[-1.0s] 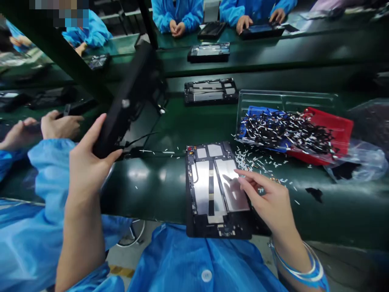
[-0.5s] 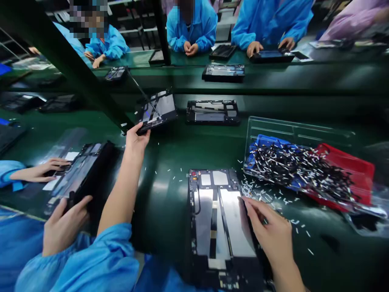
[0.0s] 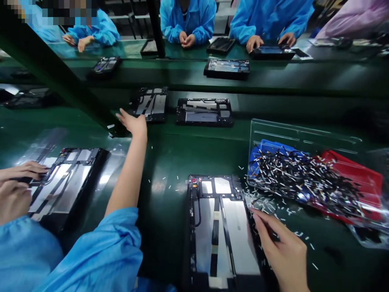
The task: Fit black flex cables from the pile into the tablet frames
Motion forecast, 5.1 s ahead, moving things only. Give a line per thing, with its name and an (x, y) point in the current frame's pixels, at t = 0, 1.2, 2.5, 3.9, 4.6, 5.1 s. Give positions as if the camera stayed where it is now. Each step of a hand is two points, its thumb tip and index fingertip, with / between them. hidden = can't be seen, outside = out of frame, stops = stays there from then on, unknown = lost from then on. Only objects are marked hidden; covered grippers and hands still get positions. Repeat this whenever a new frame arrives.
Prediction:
black tablet frame with silver panels: (205, 112) (202, 210) (215, 267) (214, 257) stops
thin black flex cable: hidden hidden hidden (276, 214) (266, 243) (253, 248)
left hand: (146, 112)/(136, 104) (196, 283)/(185, 259) (187, 267)/(177, 226) (253, 225)/(257, 220) (256, 247)/(264, 236) (255, 261)/(265, 214)
right hand: (255, 218)/(249, 211) (255, 249)/(241, 199) (283, 228)/(271, 219) (309, 219)/(291, 218) (297, 254)/(284, 247) (257, 260)/(250, 253)

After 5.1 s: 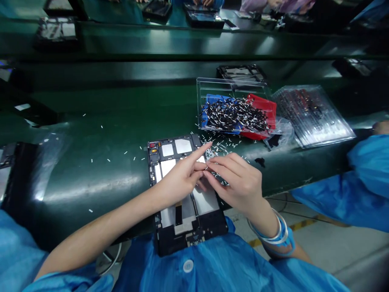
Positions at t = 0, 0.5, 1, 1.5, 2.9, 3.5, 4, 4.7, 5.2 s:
black tablet frame with silver panels: (185, 197) (185, 197) (185, 197) (185, 197) (185, 197) (185, 197) (185, 197) (181, 191) (138, 145)
thin black flex cable: (206, 165) (209, 166) (165, 167) (163, 182) (162, 174) (162, 172) (161, 171) (162, 176) (117, 125)
left hand: (208, 173)/(212, 143) (209, 174)/(206, 141) (129, 195)/(132, 176) (149, 215)/(153, 197) (158, 217)/(161, 191) (163, 215)/(165, 193) (162, 213)/(166, 192) (152, 216)/(151, 204) (111, 181)/(111, 162)
right hand: (208, 170)/(203, 169) (224, 162)/(211, 159) (161, 172)/(160, 170) (158, 181)/(155, 178) (158, 164)/(162, 165) (156, 162)/(162, 165) (162, 159)/(158, 158) (206, 175)/(201, 157) (220, 137)/(216, 134)

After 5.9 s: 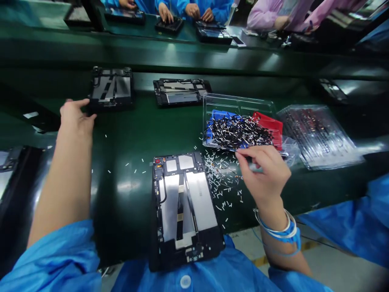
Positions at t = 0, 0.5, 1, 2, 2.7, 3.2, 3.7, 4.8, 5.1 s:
black tablet frame with silver panels: (111, 87) (63, 87) stops
black tablet frame with silver panels: (182, 92) (182, 92) (182, 92) (182, 92) hidden hidden (143, 119) (179, 208) (179, 208)
thin black flex cable: (234, 150) (213, 182) (211, 183) (210, 178) (212, 164) (213, 165) (220, 163) (154, 204) (156, 201)
left hand: (95, 102)/(80, 88) (215, 189)/(212, 192) (210, 190)/(216, 188) (207, 187)/(207, 161) unknown
right hand: (238, 152)/(235, 154) (223, 180)/(218, 185) (216, 185)/(213, 187) (230, 179)/(222, 172) (219, 168)/(212, 168) (223, 166)/(218, 165) (229, 167)/(224, 164) (144, 209)/(145, 201) (145, 205)/(145, 199)

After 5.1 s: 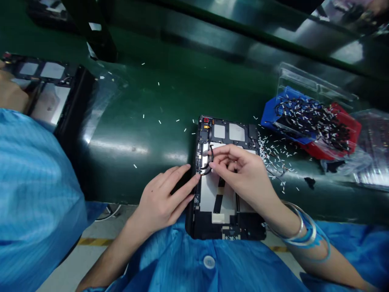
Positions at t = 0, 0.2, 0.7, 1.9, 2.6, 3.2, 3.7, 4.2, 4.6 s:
black tablet frame with silver panels: (229, 178) (229, 178) (229, 178) (229, 178) (235, 184) (253, 74) (239, 22) outside outside
thin black flex cable: (211, 164) (212, 164) (209, 160) (209, 154) (203, 158) (216, 46) hidden hidden hidden
thin black flex cable: hidden hidden hidden hidden hidden (315, 129) (314, 128) (314, 159) (304, 165)
left hand: (188, 193)/(197, 177) (188, 192)/(197, 177) (193, 189)/(197, 176) (204, 193)/(207, 178) (186, 199)/(184, 188) (202, 104)/(201, 99) (202, 38)/(200, 34) (317, 143)/(300, 155) (312, 171)/(297, 171)
right hand: (210, 163)/(208, 157) (210, 162)/(208, 158) (211, 156)/(213, 158) (224, 146)/(217, 142) (273, 167)/(282, 143) (322, 128)/(312, 132) (327, 127)/(315, 130) (343, 163)/(325, 162) (314, 168)/(301, 164)

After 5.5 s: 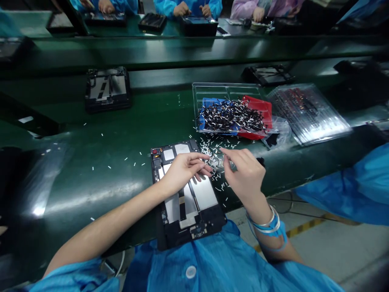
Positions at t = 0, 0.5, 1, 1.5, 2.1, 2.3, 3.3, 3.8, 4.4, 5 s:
thin black flex cable: (211, 162) (207, 165) (205, 172) (165, 185) (163, 183) (163, 181) (162, 176) stops
left hand: (205, 164)/(212, 160) (202, 170)/(212, 153) (201, 174)/(205, 143) (143, 211)/(147, 196) (155, 213)/(158, 198) (156, 211)/(158, 195) (163, 213)/(162, 193) (167, 215)/(167, 190) (170, 214)/(170, 191) (166, 230)/(152, 204)
right hand: (223, 158)/(214, 155) (216, 164)/(210, 164) (210, 167)/(206, 171) (161, 182)/(163, 178) (163, 178)/(162, 175) (163, 177)/(163, 175) (171, 163)/(169, 163) (165, 165)/(166, 167) (169, 178)/(164, 174) (200, 186)/(204, 169)

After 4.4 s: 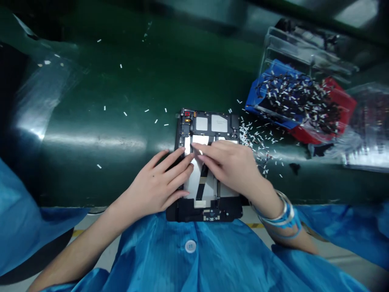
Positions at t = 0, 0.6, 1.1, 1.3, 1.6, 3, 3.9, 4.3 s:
black tablet frame with silver panels: (207, 166) (211, 172) (293, 64) (247, 5) outside stops
thin black flex cable: (192, 146) (191, 148) (169, 46) hidden hidden hidden hidden hidden
left hand: (191, 191)/(193, 167) (181, 205)/(173, 175) (165, 111)/(150, 72) (172, 40)/(158, 5) unknown
right hand: (200, 151)/(191, 144) (228, 171)/(233, 154) (281, 166)/(270, 163) (305, 175)/(296, 172) (285, 175)/(278, 174) (295, 203)/(286, 199) (320, 182)/(309, 178) (311, 180)/(301, 178)

